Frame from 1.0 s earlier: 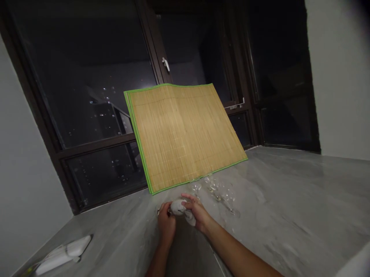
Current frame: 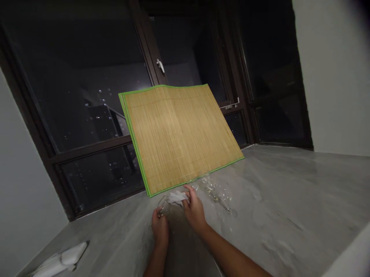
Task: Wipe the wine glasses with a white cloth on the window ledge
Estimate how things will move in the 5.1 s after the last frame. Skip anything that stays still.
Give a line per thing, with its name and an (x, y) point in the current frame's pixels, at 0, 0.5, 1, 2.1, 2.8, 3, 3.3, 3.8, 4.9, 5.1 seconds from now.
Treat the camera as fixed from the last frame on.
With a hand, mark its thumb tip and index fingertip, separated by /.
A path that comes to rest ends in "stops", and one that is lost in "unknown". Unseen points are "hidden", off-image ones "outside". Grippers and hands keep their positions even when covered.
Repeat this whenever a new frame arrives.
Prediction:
white cloth: (179, 199) (178, 201) (179, 201) (231, 158) (228, 180) (231, 181) (231, 187) (234, 185) (228, 182) (228, 183)
clear wine glass: (167, 204) (168, 204) (171, 204) (185, 201) (197, 192) (198, 194) (198, 194) (198, 194) (198, 196) (194, 197)
left hand: (166, 213)/(165, 207) (173, 207)/(177, 203) (169, 202)/(181, 202) (185, 202)/(188, 204) (200, 201)/(193, 197) (192, 206)/(189, 205) (197, 207)/(198, 211) (209, 211)/(211, 214) (210, 213)/(210, 211) (201, 215)/(205, 215)
right hand: (184, 201)/(183, 186) (179, 209)/(181, 189) (180, 209)/(181, 194) (231, 163)/(240, 154) (232, 182)/(235, 173) (229, 179)/(234, 172) (233, 182)/(237, 170) (224, 184)/(233, 174) (231, 187)/(229, 175) (231, 188)/(229, 175)

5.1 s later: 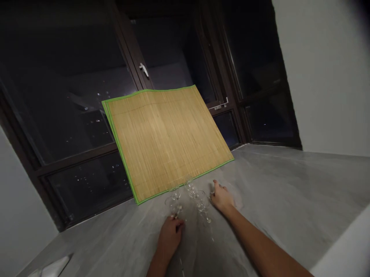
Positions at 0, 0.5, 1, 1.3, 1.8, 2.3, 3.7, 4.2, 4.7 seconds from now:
white cloth: (213, 189) (212, 190) (214, 190) (214, 188) (213, 190) (213, 190) (213, 191) (213, 191) (200, 204)
clear wine glass: (175, 206) (144, 214) stops
clear wine glass: (203, 209) (203, 209) (203, 209) (204, 206) (151, 228) (143, 227) stops
clear wine glass: (176, 195) (176, 195) (176, 195) (176, 195) (176, 195) (176, 195) hidden hidden (128, 251)
left hand: (181, 225)/(186, 225) (149, 232)/(154, 223) (205, 241)/(206, 223) (223, 238)/(218, 218) (160, 268)/(164, 243) (146, 255)/(147, 244) unknown
right hand: (215, 194)/(214, 181) (215, 194)/(215, 182) (215, 194)/(215, 182) (215, 195)/(214, 182) (214, 194)/(214, 183) (214, 194)/(214, 183) (214, 194)/(214, 184) (214, 194)/(214, 184) (201, 210)/(197, 201)

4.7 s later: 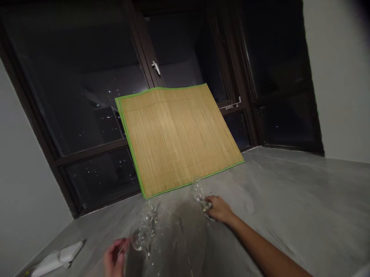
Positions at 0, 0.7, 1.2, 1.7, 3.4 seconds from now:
white cloth: (209, 205) (190, 210) (175, 216) (194, 208) (180, 241)
clear wine glass: (201, 198) (182, 200) (167, 205) stops
clear wine glass: (198, 189) (198, 189) (198, 189) (198, 189) (165, 219)
left hand: (116, 242)/(122, 235) (134, 224)/(144, 213) unknown
right hand: (210, 211)/(206, 201) (188, 211)/(189, 210) (173, 215)/(175, 213) (194, 201)/(195, 199) (174, 241)/(168, 235)

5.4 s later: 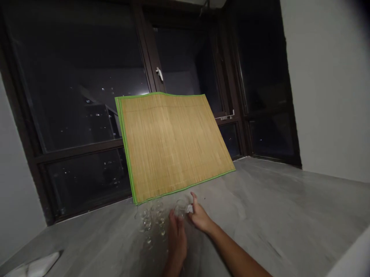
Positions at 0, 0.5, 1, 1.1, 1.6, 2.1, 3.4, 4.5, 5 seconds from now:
white cloth: (190, 209) (183, 203) (186, 201) (186, 201) (184, 207) (187, 210) (189, 218) (187, 221) (184, 211)
clear wine glass: (180, 209) (176, 211) (182, 214) (182, 215) (182, 216) (180, 217) (182, 220) (176, 211) (179, 210)
left hand: (179, 215)/(174, 208) (177, 213)/(176, 211) (186, 220)/(181, 212) (187, 220)/(182, 212) (188, 228)/(180, 216) (185, 224)/(176, 213) (185, 228)/(179, 213) (178, 215)/(173, 209) (179, 217)/(179, 214)
right hand: (190, 213)/(191, 191) (184, 210)/(185, 187) (189, 205)/(184, 187) (188, 202)/(185, 187) (186, 207)/(182, 192) (190, 205)/(188, 190) (190, 212)/(178, 201) (181, 216)/(180, 200) (180, 218)/(182, 199)

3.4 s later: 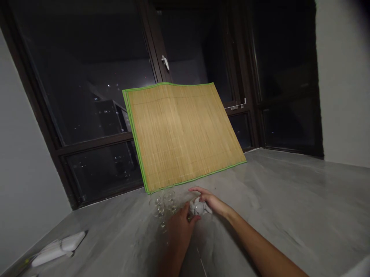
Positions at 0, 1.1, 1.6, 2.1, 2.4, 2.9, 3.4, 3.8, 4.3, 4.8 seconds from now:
white cloth: (200, 207) (198, 210) (194, 200) (208, 189) (212, 188) (214, 187) (187, 202) (188, 193) (196, 195) (196, 194)
clear wine glass: (173, 209) (173, 209) (173, 209) (173, 209) (173, 209) (174, 208) (181, 202) (186, 199) (191, 201) (190, 200)
clear wine glass: (195, 207) (189, 198) (192, 198) (207, 188) (211, 187) (207, 185) stops
left hand: (196, 216)/(189, 202) (190, 204)/(183, 199) (191, 206)/(190, 203) (183, 216)/(182, 222) (182, 213)/(176, 214) (180, 206)/(181, 209) unknown
right hand: (201, 201)/(189, 191) (192, 205)/(190, 190) (191, 207)/(192, 189) (207, 194)/(211, 182) (213, 193)/(218, 181) (213, 188)/(217, 180) (190, 207)/(186, 187) (193, 197)/(186, 185) (196, 195)/(192, 185) (198, 195)/(194, 179)

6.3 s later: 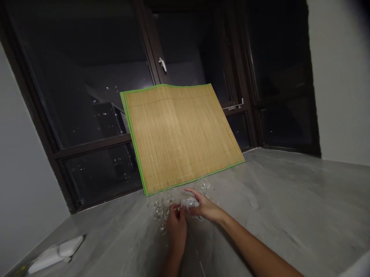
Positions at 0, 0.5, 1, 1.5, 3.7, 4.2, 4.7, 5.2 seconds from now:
white cloth: (191, 204) (192, 205) (196, 200) (191, 201) hidden hidden hidden (175, 207)
clear wine glass: (186, 205) (186, 206) (189, 203) (186, 202) (211, 193) stops
clear wine glass: (160, 215) (160, 215) (160, 215) (160, 215) (159, 212) (161, 211) (162, 210) (169, 204)
right hand: (189, 212)/(184, 190) (189, 207)/(185, 188) (194, 192)/(194, 183) (186, 208)/(187, 186) (225, 205)/(229, 198) (207, 217)/(209, 213) (211, 216)/(210, 212) (174, 211)/(171, 201)

